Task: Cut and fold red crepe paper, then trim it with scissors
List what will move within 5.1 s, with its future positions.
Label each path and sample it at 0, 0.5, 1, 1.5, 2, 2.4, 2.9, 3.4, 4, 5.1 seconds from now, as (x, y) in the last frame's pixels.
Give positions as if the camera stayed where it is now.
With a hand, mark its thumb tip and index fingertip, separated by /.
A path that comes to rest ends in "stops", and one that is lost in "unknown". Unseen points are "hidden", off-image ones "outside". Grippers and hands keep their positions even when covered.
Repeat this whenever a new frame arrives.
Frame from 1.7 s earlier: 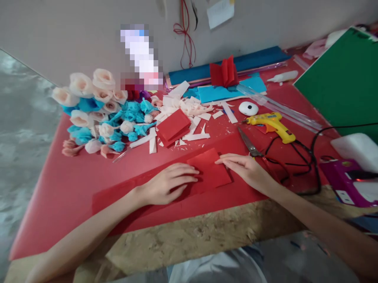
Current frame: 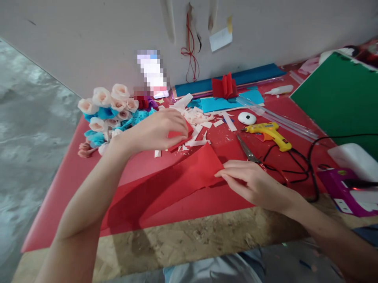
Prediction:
folded red crepe paper: (198, 171) (204, 167) (197, 150) (204, 147) (203, 180) (202, 186) (204, 194) (204, 189) (212, 178) (207, 148)
left hand: (188, 143)/(191, 148) (196, 174)/(200, 171) (195, 142)/(196, 139) (186, 148)/(194, 149) (183, 159)/(201, 156) (186, 167)/(209, 175) (200, 182)/(216, 180) (183, 173)/(209, 179) (168, 126)/(185, 128) (201, 153)/(203, 150)
right hand: (224, 176)/(222, 187) (232, 171)/(226, 181) (219, 148)/(208, 134) (222, 144)/(212, 139) (232, 146)/(219, 159) (216, 163)/(214, 178) (229, 167)/(237, 180) (212, 162)/(213, 167) (219, 149)/(218, 155) (220, 152)/(210, 150)

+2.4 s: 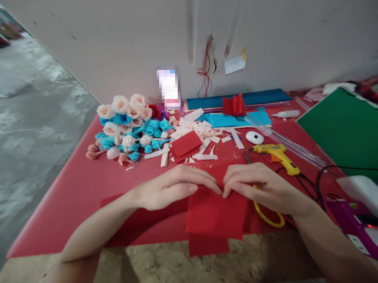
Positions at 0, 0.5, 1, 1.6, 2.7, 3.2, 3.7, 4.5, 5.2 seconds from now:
folded red crepe paper: (216, 208) (216, 216) (215, 210) (227, 200) (220, 167) (222, 205) (215, 198) (223, 189) (222, 171)
left hand: (203, 187)/(225, 197) (214, 203)/(230, 203) (195, 190)/(221, 200) (185, 142)/(201, 145) (214, 172)/(216, 168) (212, 182)/(223, 179) (207, 185)/(223, 186) (197, 161)/(204, 167) (222, 184)/(223, 179)
right hand: (231, 185)/(228, 200) (242, 190)/(250, 205) (225, 182)/(226, 188) (235, 171)/(233, 177) (234, 173)/(223, 169) (247, 174)/(234, 183) (229, 180)/(225, 188) (234, 158)/(233, 165) (244, 149)/(242, 154)

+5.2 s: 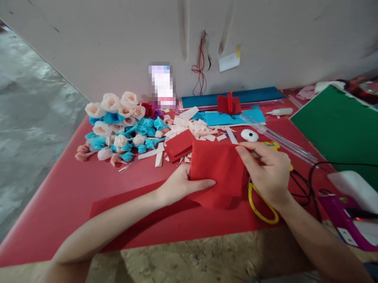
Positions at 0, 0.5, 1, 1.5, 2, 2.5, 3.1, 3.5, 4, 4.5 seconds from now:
folded red crepe paper: (216, 170) (207, 161) (209, 152) (206, 147) (209, 149) (211, 172) (200, 209) (200, 212) (201, 207) (203, 204)
left hand: (216, 183)/(217, 178) (205, 162)/(208, 157) (206, 168)/(207, 165) (202, 162)/(204, 163) (201, 158)/(194, 133) (198, 178)/(206, 151) (192, 199)/(203, 183) (188, 207)/(196, 196) (199, 222)/(197, 192) (199, 221)/(197, 192)
right hand: (238, 147)/(236, 152) (222, 166)/(226, 173) (233, 156)/(229, 155) (229, 169)/(224, 159) (230, 170)/(220, 145) (226, 194)/(228, 148) (206, 222)/(199, 198) (204, 223)/(199, 196) (202, 223)/(203, 188) (201, 215)/(205, 183)

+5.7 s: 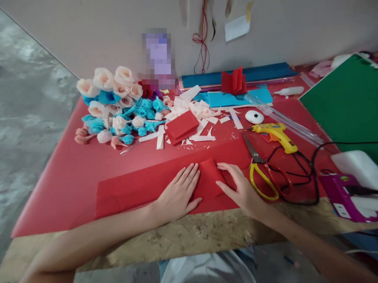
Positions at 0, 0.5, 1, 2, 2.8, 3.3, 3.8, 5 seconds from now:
folded red crepe paper: (208, 182) (204, 181) (210, 162) (206, 144) (204, 169) (209, 159) (217, 140) (207, 144)
left hand: (201, 198)/(200, 172) (197, 178)/(198, 156) (200, 162)/(202, 161) (192, 148)/(196, 141) (178, 165)/(212, 160) (191, 152)/(206, 153) (190, 138)/(198, 159) (202, 142)/(203, 137)
right hand: (219, 180)/(217, 165) (222, 174)/(210, 169) (233, 157)/(227, 126) (226, 148)/(221, 141) (224, 162)/(217, 173) (233, 147)/(233, 138) (242, 147)/(237, 148) (222, 134)/(225, 143)

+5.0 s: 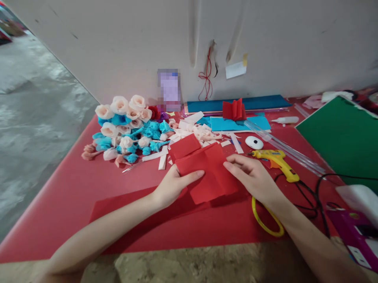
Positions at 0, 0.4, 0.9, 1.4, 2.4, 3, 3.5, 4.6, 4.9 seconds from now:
folded red crepe paper: (208, 171) (209, 174) (203, 169) (208, 175) (205, 169) (207, 175) (180, 139) (183, 144) (185, 147)
scissors with yellow and red handles: (259, 193) (259, 193) (259, 193) (259, 193) (259, 193) (262, 192) hidden (234, 203) (234, 204)
left hand: (204, 170)/(204, 164) (204, 174)/(205, 165) (201, 169)/(202, 161) (204, 176)/(204, 164) (202, 170)/(201, 161) (205, 174)/(204, 168) (178, 143)/(174, 132) (177, 149)/(177, 138) (179, 152)/(181, 142)
right hand: (223, 164)/(225, 171) (222, 164)/(222, 166) (224, 168)/(217, 166) (227, 180)/(214, 155) (228, 173)/(224, 174) (275, 213)/(269, 189) unknown

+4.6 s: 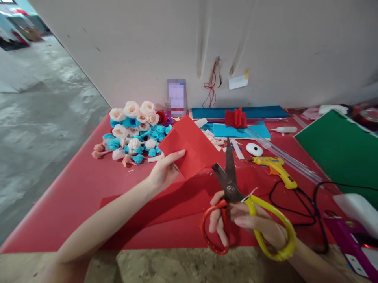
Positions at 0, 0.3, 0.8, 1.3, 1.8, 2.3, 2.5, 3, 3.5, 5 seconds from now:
folded red crepe paper: (189, 147) (191, 150) (195, 160) (195, 173) (196, 186) (193, 187) (196, 183) (195, 182) (200, 188) (198, 185)
scissors with yellow and red handles: (236, 198) (235, 199) (236, 201) (240, 212) (239, 213) (244, 211) (247, 212) (246, 214) (243, 212) (242, 213)
left hand: (184, 151)/(184, 141) (186, 154)/(187, 145) (167, 159)/(183, 155) unknown
right hand: (236, 220)/(216, 209) (235, 220)/(218, 210) (233, 220)/(218, 211) (242, 225)/(223, 226) (239, 224)/(225, 222) (247, 222)/(231, 223) (247, 225)/(232, 225) (249, 231)/(230, 226) (244, 225)/(226, 223) (248, 234)/(227, 226)

